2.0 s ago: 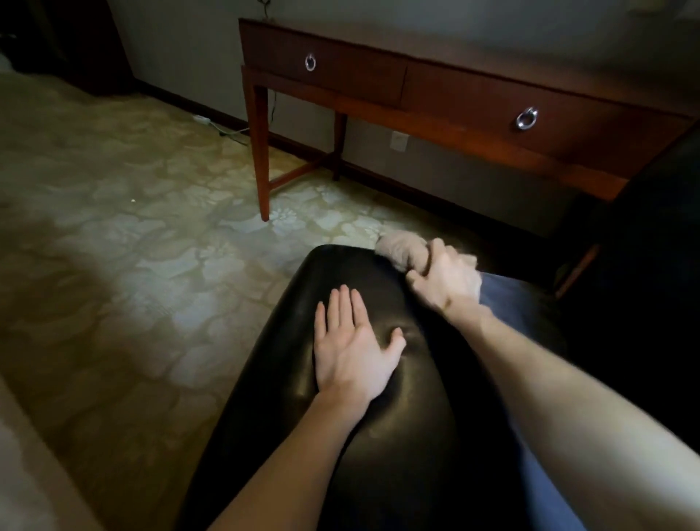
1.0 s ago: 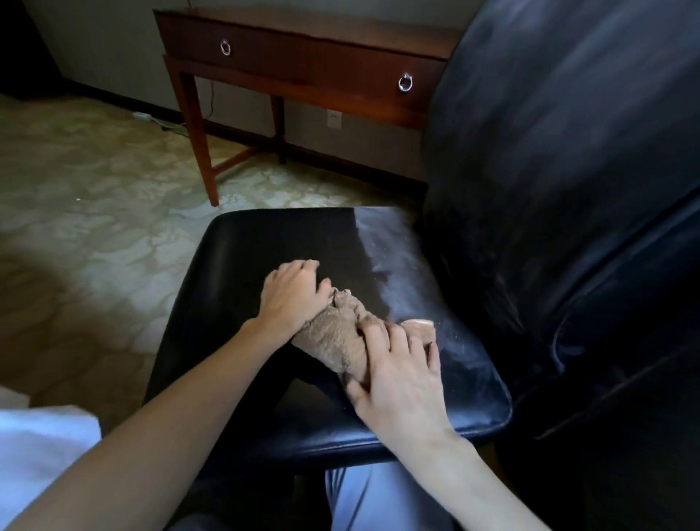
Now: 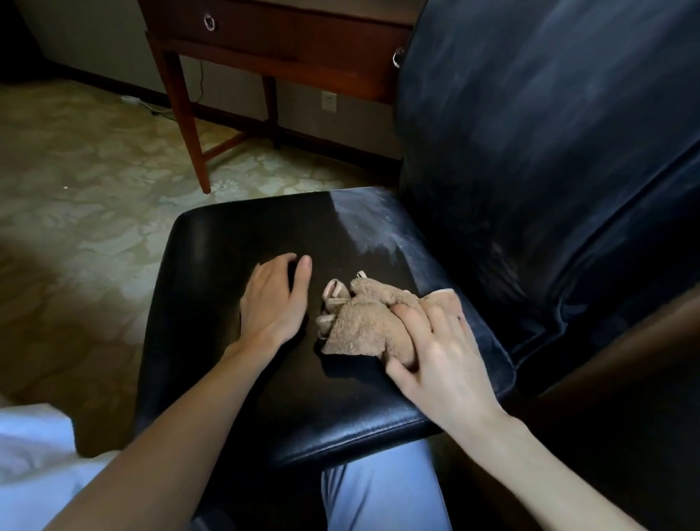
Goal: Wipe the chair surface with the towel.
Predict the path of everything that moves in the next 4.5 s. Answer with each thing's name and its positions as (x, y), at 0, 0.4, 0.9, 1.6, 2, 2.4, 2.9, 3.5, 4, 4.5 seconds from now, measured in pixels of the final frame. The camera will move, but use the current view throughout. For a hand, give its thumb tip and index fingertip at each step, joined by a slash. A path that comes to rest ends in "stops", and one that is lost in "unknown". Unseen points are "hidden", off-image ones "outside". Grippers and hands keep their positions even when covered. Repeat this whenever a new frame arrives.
beige towel: (377, 323) (343, 252) (351, 267) (343, 201) (344, 181) (350, 199) (344, 306) (390, 369) (399, 327) (386, 273)
left hand: (303, 257)/(294, 255) (302, 255)/(289, 248) (301, 250)/(294, 249) (309, 237)/(300, 234) (335, 256)/(309, 238) (322, 253)/(313, 234) (312, 253)/(316, 232) (318, 252)/(310, 230) (317, 256)/(306, 236) (321, 258)/(305, 235)
right hand: (394, 356)/(398, 311) (335, 256)/(350, 233) (355, 301)/(367, 254) (336, 196)/(353, 199) (337, 173)/(351, 183) (340, 204)/(356, 184) (327, 341)/(353, 316) (401, 410)/(418, 374) (408, 362)/(421, 322) (390, 280)/(406, 258)

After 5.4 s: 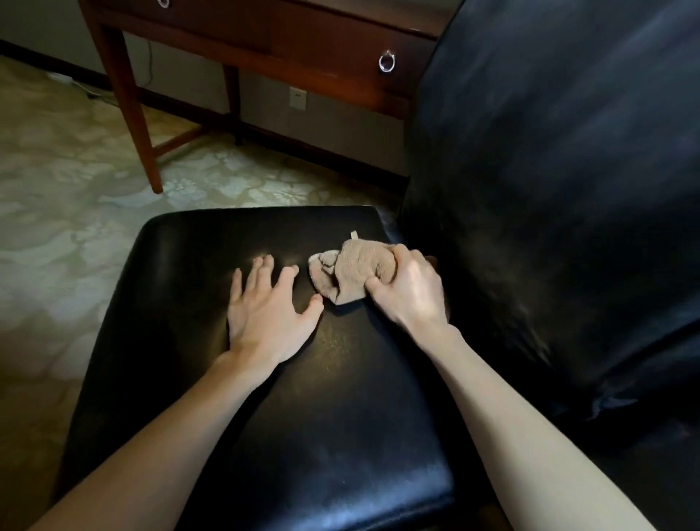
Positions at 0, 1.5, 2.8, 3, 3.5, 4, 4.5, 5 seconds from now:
beige towel: (361, 269) (364, 304) (245, 266) (226, 243) (47, 529) (264, 408) (435, 386) (462, 396)
left hand: (317, 291)/(293, 261) (289, 295)/(287, 264) (103, 328)/(100, 322) (89, 327)/(97, 318) (37, 304)/(119, 319) (261, 344)/(253, 310) (309, 336)/(284, 312) (393, 349)/(379, 313)
right hand: (370, 278)/(387, 250) (378, 342)/(377, 286) (240, 292)/(247, 253) (211, 258)/(219, 233) outside/(50, 482) (252, 461)/(255, 396) (455, 434)/(454, 368) (491, 432)/(472, 380)

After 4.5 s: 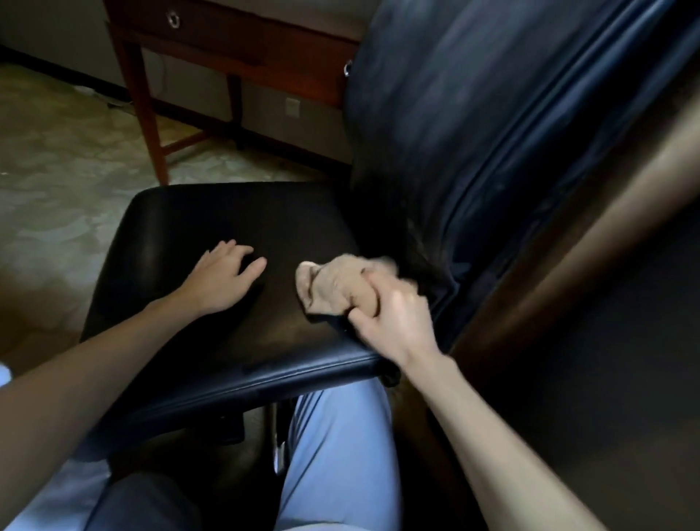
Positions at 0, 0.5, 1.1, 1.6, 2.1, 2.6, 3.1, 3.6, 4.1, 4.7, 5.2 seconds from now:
beige towel: (345, 285) (367, 296) (409, 267) (420, 182) (366, 287) (348, 211) (370, 266) (359, 273) (370, 276) (386, 260) (363, 251)
left hand: (262, 259)/(248, 248) (327, 273)/(322, 253) (332, 277)/(322, 255) (334, 280)/(323, 254) (326, 284)/(320, 254) (329, 282)/(321, 259) (330, 284)/(323, 256) (322, 289)/(319, 257) (329, 283)/(322, 255) (330, 284)/(322, 254) (334, 283)/(323, 261)
right hand: (354, 314)/(362, 277) (385, 319)/(377, 288) (411, 299)/(417, 265) (424, 220)/(439, 181) (371, 306)/(368, 275) (356, 214)/(347, 208) (381, 292)/(379, 267) (371, 273)/(362, 271) (387, 294)/(379, 275) (389, 275)/(369, 260) (369, 247)/(359, 238)

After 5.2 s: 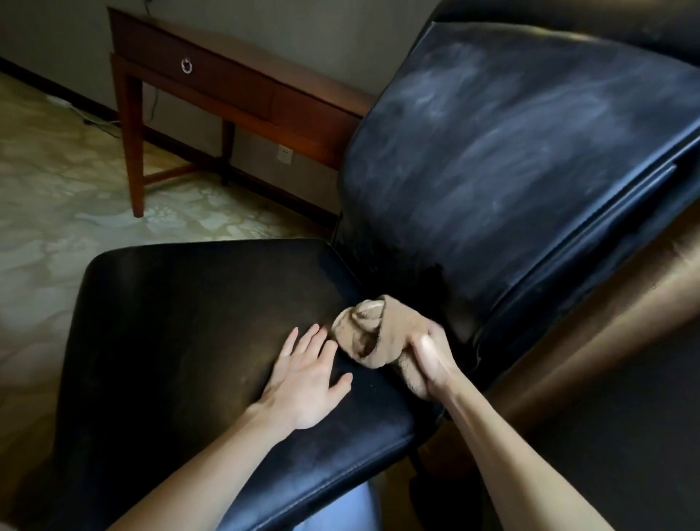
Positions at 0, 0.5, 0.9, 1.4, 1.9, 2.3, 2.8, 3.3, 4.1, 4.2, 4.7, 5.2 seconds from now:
beige towel: (383, 336) (498, 193) (434, 348) (664, 94) (474, 300) (640, 142) (560, 198) (621, 205) (628, 285) outside (599, 172) (619, 77)
left hand: (349, 368)/(334, 337) (347, 370)/(338, 331) (344, 369)/(338, 329) (346, 374)/(337, 333) (347, 379)/(337, 336) (419, 271)/(407, 245) (525, 286)/(487, 245) (498, 272)/(500, 218) (466, 251)/(479, 223) (488, 223)/(499, 197) (443, 225)/(454, 208) (385, 212)/(403, 206)
right hand: (389, 332)/(380, 323) (487, 218)/(471, 199) (423, 382)/(424, 373) (626, 134)/(635, 94) (454, 335)/(448, 309) (607, 178)/(602, 147) (537, 255)/(547, 189) (594, 254)/(634, 196) (632, 329)/(686, 277) outside (561, 214)/(556, 190) (594, 116)/(604, 78)

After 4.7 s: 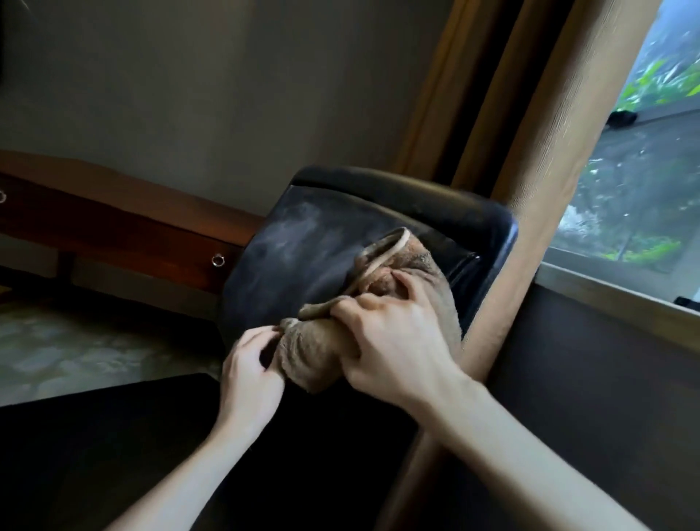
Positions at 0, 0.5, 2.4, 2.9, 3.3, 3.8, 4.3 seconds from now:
beige towel: (370, 309) (374, 237) (297, 285) (322, 210) (296, 234) (248, 382) (310, 218)
left hand: (280, 354)/(287, 337) (227, 347)/(241, 340) (244, 337)/(253, 319) unknown
right hand: (350, 347)/(349, 323) (363, 265)/(369, 234) (306, 302)/(303, 276) (320, 214)/(326, 194) (287, 248)/(298, 226) (240, 403)/(235, 364) (301, 242)/(316, 207)

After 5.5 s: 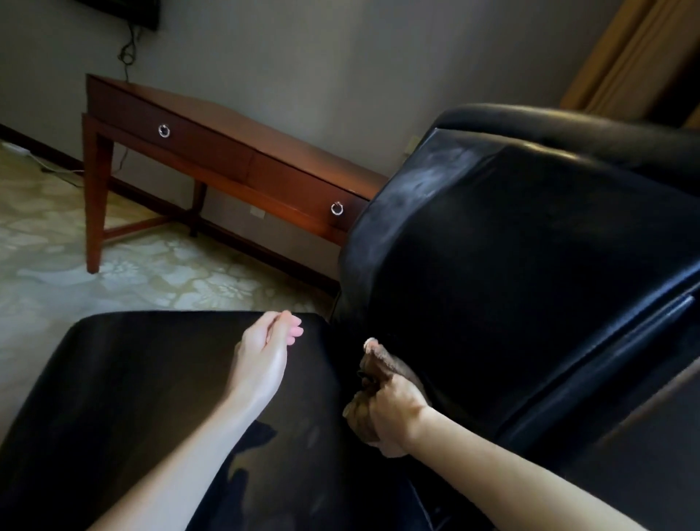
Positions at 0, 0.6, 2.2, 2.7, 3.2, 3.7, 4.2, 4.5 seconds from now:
beige towel: (377, 394) (387, 410) (280, 302) (324, 335) (340, 296) (340, 311) (381, 243) (382, 227)
left hand: (282, 314)/(302, 325) (279, 384)/(276, 368) (277, 340)/(251, 311) (286, 342)/(272, 308) (285, 348)/(266, 307) (297, 346)/(273, 305) (301, 348)/(280, 308) (296, 344)/(272, 304)
right hand: (390, 424)/(388, 397) (401, 415)/(425, 376) (286, 301)/(288, 305) (330, 347)/(326, 321) (331, 291)/(329, 273) (343, 317)/(348, 303) (379, 263)/(383, 241) (364, 272)/(366, 235)

